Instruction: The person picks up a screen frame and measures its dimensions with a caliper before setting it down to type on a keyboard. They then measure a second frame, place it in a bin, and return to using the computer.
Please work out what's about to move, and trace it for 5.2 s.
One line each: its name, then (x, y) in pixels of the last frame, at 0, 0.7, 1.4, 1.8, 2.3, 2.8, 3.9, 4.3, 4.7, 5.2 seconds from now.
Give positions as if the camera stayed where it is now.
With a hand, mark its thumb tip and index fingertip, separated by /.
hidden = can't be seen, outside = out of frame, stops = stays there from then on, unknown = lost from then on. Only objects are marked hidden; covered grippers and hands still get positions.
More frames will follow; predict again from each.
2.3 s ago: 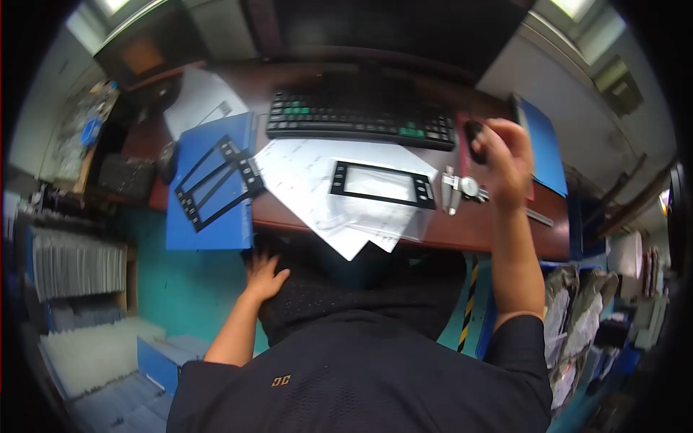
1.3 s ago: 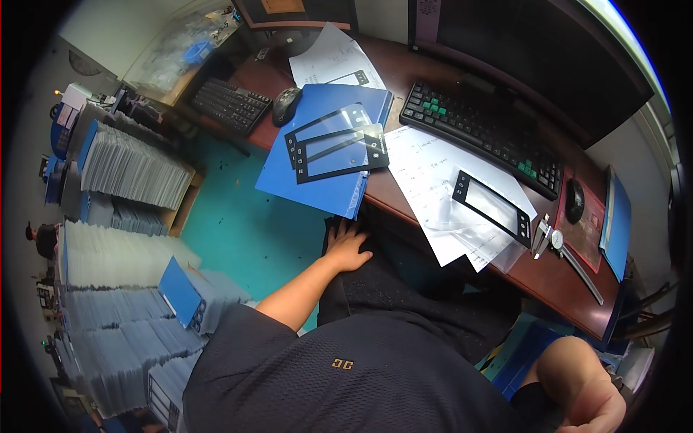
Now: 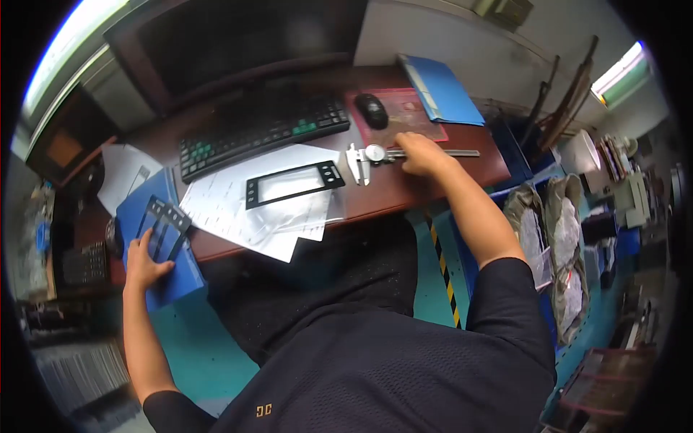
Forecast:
metal dial caliper: (388, 155) (358, 151) (350, 215) (396, 206) (393, 209) (386, 209) (378, 208) stops
black screen frame: (162, 233) (248, 267) (283, 214) (286, 212) (296, 206) (290, 204) stops
left hand: (170, 265)/(149, 228) (204, 263)/(259, 251) (271, 233)/(275, 217) (271, 222)/(281, 208) (283, 213)/(292, 201) (278, 212)/(285, 200) (273, 212)/(280, 202) unknown
right hand: (410, 160)/(404, 145) (363, 187)/(364, 166) (335, 240)/(337, 218) (391, 217)/(388, 184) (394, 219)/(387, 187) (389, 217)/(381, 187) (383, 215)/(375, 186) stops

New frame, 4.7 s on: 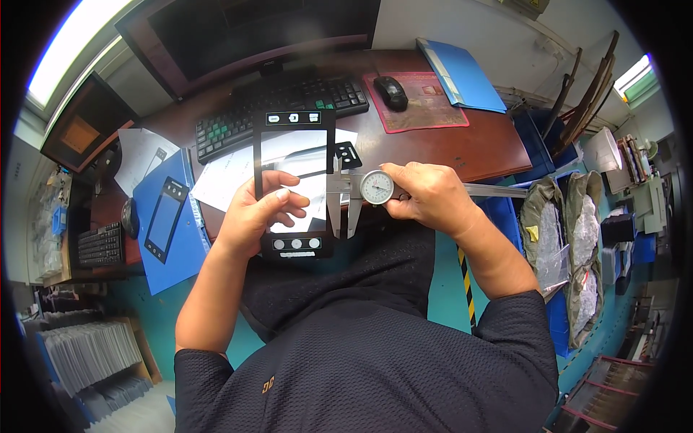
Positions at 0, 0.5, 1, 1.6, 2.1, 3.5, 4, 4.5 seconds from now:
metal dial caliper: (390, 187) (390, 187) (388, 184) (312, 189) (315, 201) (240, 236) (248, 231) (304, 195)
black screen frame: (296, 183) (295, 183) (293, 179) (290, 279) (247, 252) (163, 280) (162, 243) (163, 217)
left hand: (285, 191)/(293, 180) (285, 191)/(293, 180) (283, 187)/(293, 178) (274, 265)/(301, 263) (185, 276)/(218, 224) (156, 286)/(159, 255) unknown
right hand: (392, 197)/(388, 168) (392, 196)/(388, 169) (392, 195)/(385, 166) (316, 227)/(309, 198) (310, 231)/(307, 213) (253, 240)/(222, 225) (262, 236)/(230, 220) (301, 211)/(290, 182)

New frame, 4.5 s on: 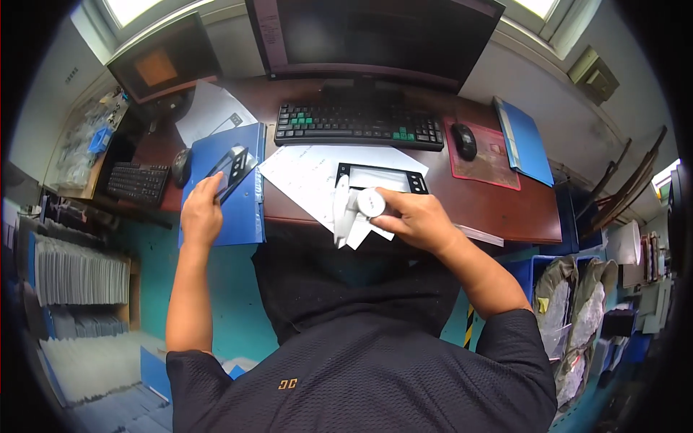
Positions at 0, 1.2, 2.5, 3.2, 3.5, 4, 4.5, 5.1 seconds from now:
metal dial caliper: (384, 207) (309, 278) (313, 276) (330, 246) (387, 201) (403, 171) (369, 184) (386, 186)
black screen frame: (230, 176) (230, 198) stops
black screen frame: (381, 182) (381, 182) (381, 182) (381, 182) (381, 182) (328, 202) (383, 241) (421, 193)
clear plastic film: hidden (382, 207) (382, 207) (382, 207) (382, 207) (344, 239) (372, 285) (439, 239)
left hand: (218, 193)/(219, 172) (297, 258)/(320, 259) (304, 256)/(326, 258) (316, 221)/(342, 227) (350, 222)/(345, 191) (277, 212)/(275, 185) (301, 227)/(297, 209) (352, 199)/(349, 188)
right hand: (377, 220)/(376, 191) (415, 150)/(425, 139) (429, 140)/(442, 135) (374, 277)/(373, 239) (410, 236)/(412, 217) (421, 185)/(426, 179) (383, 193)/(390, 186) (405, 263)/(430, 190)

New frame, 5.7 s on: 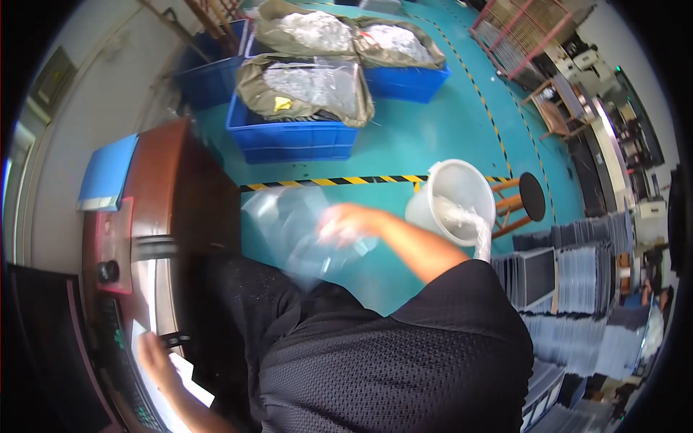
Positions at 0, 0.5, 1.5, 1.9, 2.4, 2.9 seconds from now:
metal dial caliper: (169, 331) (169, 331) (169, 331) (168, 330) (144, 326) (160, 337)
black screen frame: (160, 294) (181, 303) outside outside outside (181, 408)
clear plastic film: (303, 233) (477, 217) hidden hidden hidden hidden
left hand: (152, 333)/(156, 336) (169, 343)/(181, 349) outside outside outside/(178, 432) outside/(167, 413)
right hand: (334, 229)/(328, 225) (417, 194)/(422, 195) (173, 381)/(157, 376) (163, 341)/(156, 343) (151, 369)/(156, 359) (168, 404)/(165, 395)

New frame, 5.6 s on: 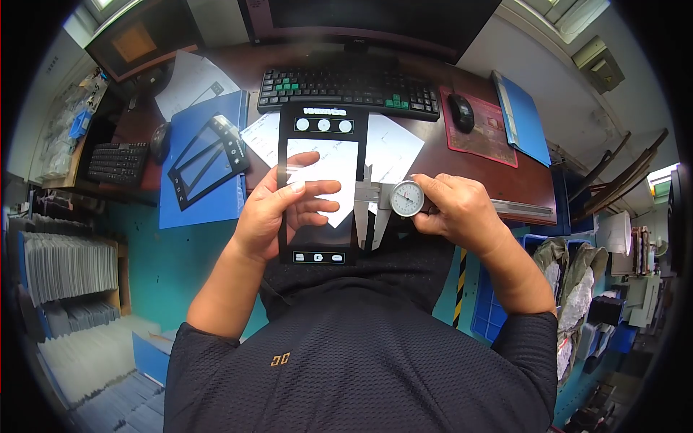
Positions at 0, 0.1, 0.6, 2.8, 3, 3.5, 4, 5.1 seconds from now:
metal dial caliper: (419, 200) (421, 200) (424, 193) (421, 195) (421, 191) (423, 179) (445, 170) (428, 200)
black screen frame: (322, 184) (322, 184) (324, 175) (323, 177) (320, 183) (347, 226) (328, 222) (327, 181)
left hand: (296, 181)/(310, 155) (298, 182)/(314, 154) (300, 172)/(314, 145) (303, 174)/(318, 150) (299, 179)/(318, 157) (316, 239)/(353, 206) (297, 231)/(328, 174) (298, 184)/(294, 132)
right hand: (425, 207)/(417, 178) (426, 206)/(419, 176) (425, 201)/(423, 170) (426, 202)/(421, 173) (419, 201)/(421, 173) (401, 205)/(394, 182) (432, 194)/(436, 164) (434, 209)/(428, 177)

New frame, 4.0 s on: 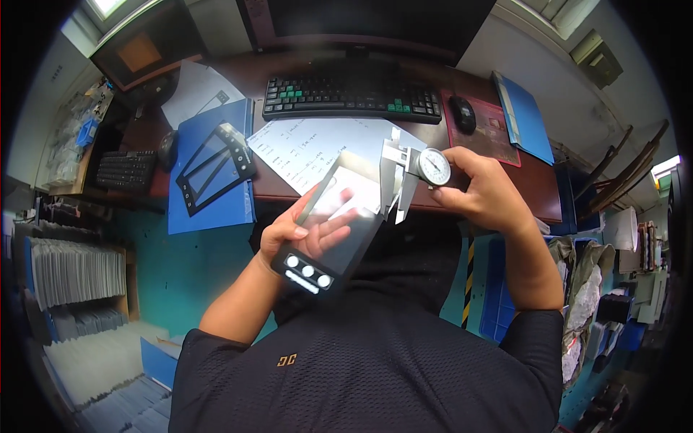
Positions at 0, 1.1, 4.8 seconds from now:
metal dial caliper: (446, 171) (430, 200) (430, 200)
black screen frame: (334, 224) (331, 184) hidden
left hand: (304, 233)/(333, 178) (304, 188)/(299, 137) unknown
right hand: (434, 194)/(438, 165) (436, 209)/(430, 178) (433, 208)/(428, 180)

